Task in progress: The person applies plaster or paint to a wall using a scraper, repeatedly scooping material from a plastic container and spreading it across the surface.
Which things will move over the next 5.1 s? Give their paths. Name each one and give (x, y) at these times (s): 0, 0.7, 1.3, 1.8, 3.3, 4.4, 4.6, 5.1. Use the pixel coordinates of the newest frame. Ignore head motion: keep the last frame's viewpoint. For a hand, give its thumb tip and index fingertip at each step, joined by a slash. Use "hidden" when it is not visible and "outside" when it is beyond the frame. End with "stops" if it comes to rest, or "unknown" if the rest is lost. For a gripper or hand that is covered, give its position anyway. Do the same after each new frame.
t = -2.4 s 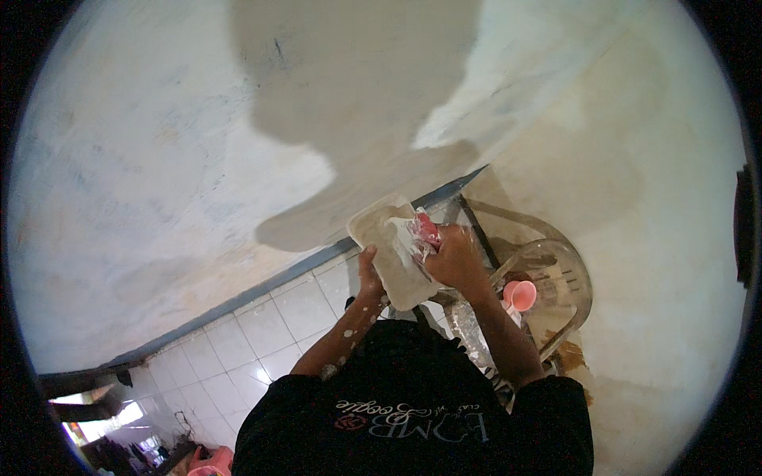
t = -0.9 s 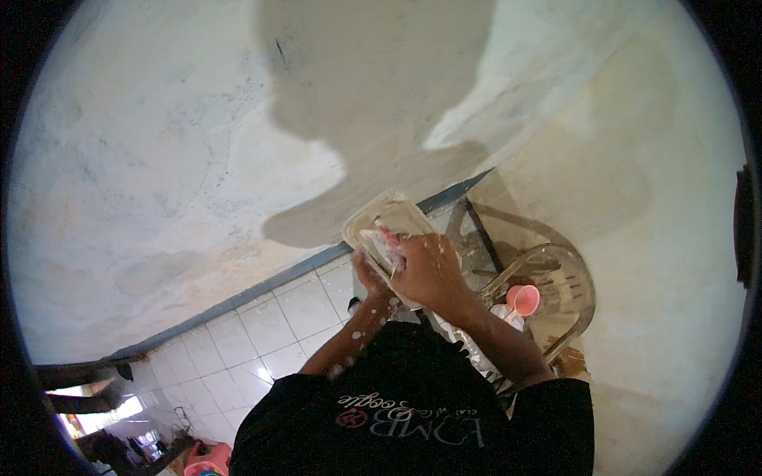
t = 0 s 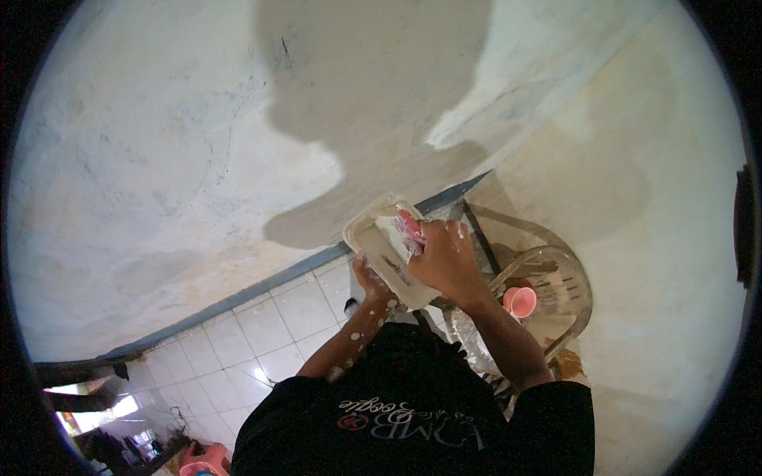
red-handled plaster scraper: (408, 233) (417, 235) (422, 224) (413, 223) (432, 231) (402, 240) (405, 241) (411, 248)
left hand: (358, 252)/(381, 231) (365, 251)/(388, 229) (368, 250)/(391, 228) (370, 247)/(393, 226) (357, 238)/(385, 222) stops
right hand: (421, 250)/(422, 228) (427, 255)/(425, 229) (436, 240)/(434, 225) (427, 247)/(422, 219) (435, 249)/(430, 228) (413, 257)/(412, 238) (413, 256)/(412, 242) (414, 250)/(413, 247)

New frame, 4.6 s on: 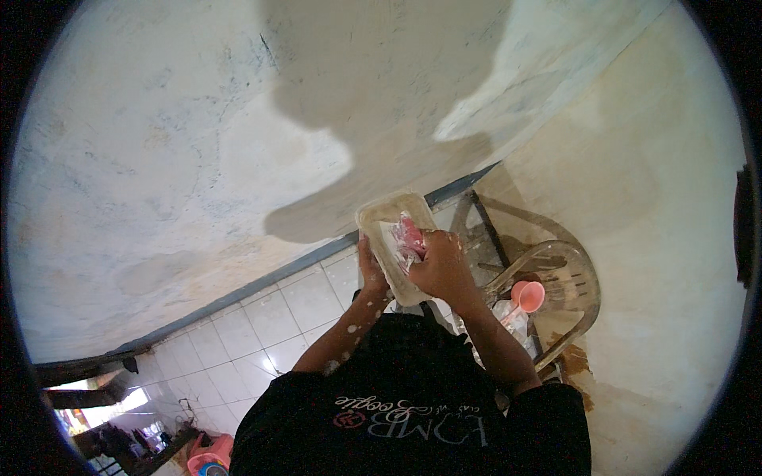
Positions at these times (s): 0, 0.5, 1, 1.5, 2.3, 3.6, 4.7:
rectangular plastic plaster container: (401, 248) (399, 253) (401, 243) (399, 243) (399, 240) (421, 226) (432, 220)
red-handled plaster scraper: (407, 239) (414, 246) (415, 238) (420, 228) (444, 220) (445, 221) (462, 209)
left hand: (357, 233)/(385, 216) (358, 234)/(389, 219) (362, 216)/(390, 206) (358, 217)/(391, 204) (354, 202)/(393, 193) (379, 193)/(407, 189) (392, 199)/(419, 196)
right hand: (415, 255)/(414, 241) (417, 248)/(416, 245) (413, 239)/(414, 227) (417, 242)/(418, 211) (438, 230)/(438, 224) (451, 234)/(453, 227) (471, 218)/(469, 202)

